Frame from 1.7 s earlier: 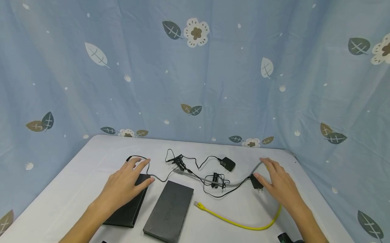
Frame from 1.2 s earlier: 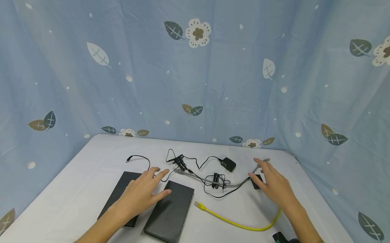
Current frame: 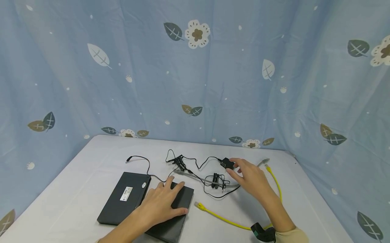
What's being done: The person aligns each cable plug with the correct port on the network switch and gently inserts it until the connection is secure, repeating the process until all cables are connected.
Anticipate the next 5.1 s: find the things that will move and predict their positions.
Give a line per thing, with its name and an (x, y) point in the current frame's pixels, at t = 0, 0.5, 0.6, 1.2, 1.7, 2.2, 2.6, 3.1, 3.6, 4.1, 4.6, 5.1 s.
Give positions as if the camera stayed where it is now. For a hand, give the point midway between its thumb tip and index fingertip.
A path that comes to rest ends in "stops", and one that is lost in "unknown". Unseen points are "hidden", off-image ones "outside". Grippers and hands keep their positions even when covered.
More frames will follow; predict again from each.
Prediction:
black network switch: (170, 220) (169, 223) (169, 222) (169, 219) (170, 212) (168, 211) (169, 210) (169, 208) stops
left hand: (184, 198) (187, 201) (187, 202) (188, 199) (186, 191) (186, 192) (186, 191) (186, 189) stops
right hand: (228, 167) (218, 168) (216, 168) (208, 169) (198, 172) (191, 175) (193, 176) (193, 176) (199, 173) (207, 177) (207, 177) (209, 174)

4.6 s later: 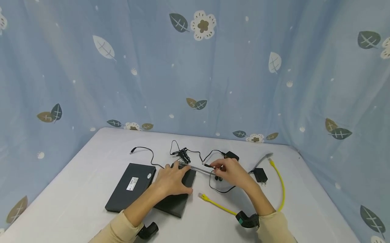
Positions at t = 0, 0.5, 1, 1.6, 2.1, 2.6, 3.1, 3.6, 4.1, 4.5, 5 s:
black network switch: (174, 198) (175, 196) (176, 192) (175, 188) (178, 185) (179, 182) (179, 177) stops
left hand: (189, 180) (189, 179) (189, 175) (188, 168) (189, 165) (190, 162) stops
right hand: (211, 170) (213, 167) (212, 169) (211, 164) (211, 162) (209, 158) (206, 156) (205, 157) stops

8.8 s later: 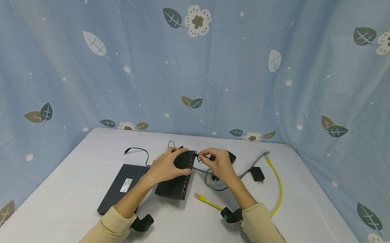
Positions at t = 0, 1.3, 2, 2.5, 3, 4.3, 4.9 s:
right hand: (198, 157) (201, 156) (205, 155) (205, 166) (206, 173) (200, 197) (199, 201)

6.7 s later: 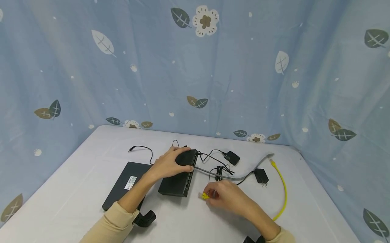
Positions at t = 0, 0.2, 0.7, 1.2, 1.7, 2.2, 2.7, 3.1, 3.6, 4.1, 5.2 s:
yellow ethernet cable: (275, 218) (277, 217) (278, 216) (279, 204) (277, 200) (276, 198) (272, 194) (268, 190) (263, 188) (260, 189) (259, 188)
right hand: (206, 200) (207, 198) (208, 193) (210, 172) (209, 164) (210, 164) (210, 162) (208, 159) (204, 161) (202, 163) (200, 164)

